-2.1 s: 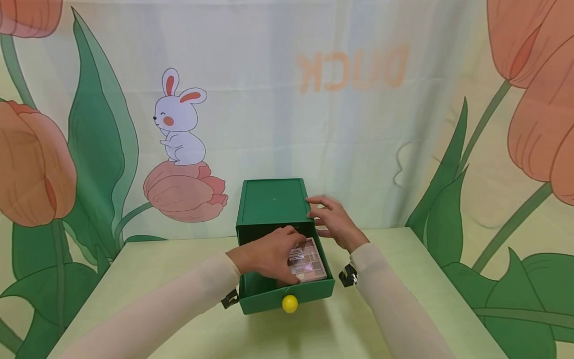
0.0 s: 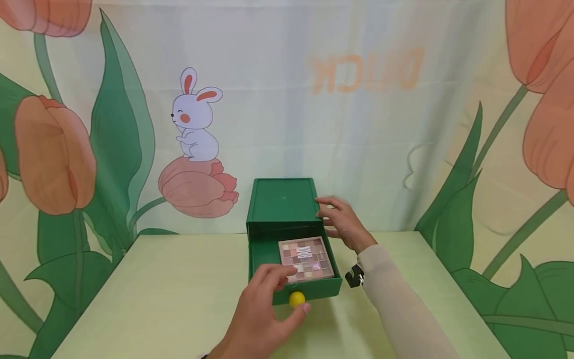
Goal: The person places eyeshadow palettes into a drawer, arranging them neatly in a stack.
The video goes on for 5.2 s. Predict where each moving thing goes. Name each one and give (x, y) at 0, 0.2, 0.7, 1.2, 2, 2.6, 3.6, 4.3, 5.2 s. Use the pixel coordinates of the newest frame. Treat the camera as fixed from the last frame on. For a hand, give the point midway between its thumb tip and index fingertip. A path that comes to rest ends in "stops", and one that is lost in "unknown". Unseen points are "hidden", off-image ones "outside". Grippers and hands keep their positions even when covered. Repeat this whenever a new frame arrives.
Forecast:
green drawer with yellow knob: (293, 274) (293, 274) (293, 274) (294, 275) (291, 274) (289, 263) (286, 243) (285, 233) (284, 231)
left hand: (304, 278) (300, 284) (300, 292) (301, 290) (298, 288) (295, 275) (291, 248) (289, 236) (289, 231)

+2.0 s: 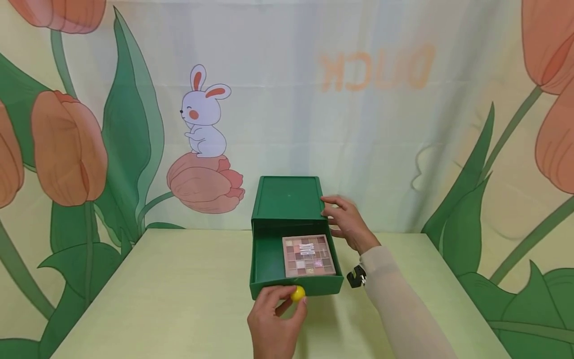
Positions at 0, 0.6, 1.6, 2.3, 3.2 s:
green drawer with yellow knob: (295, 270) (293, 260) (290, 240) (289, 230) (289, 228)
left hand: (302, 285) (298, 272) (295, 245) (294, 233) (293, 229)

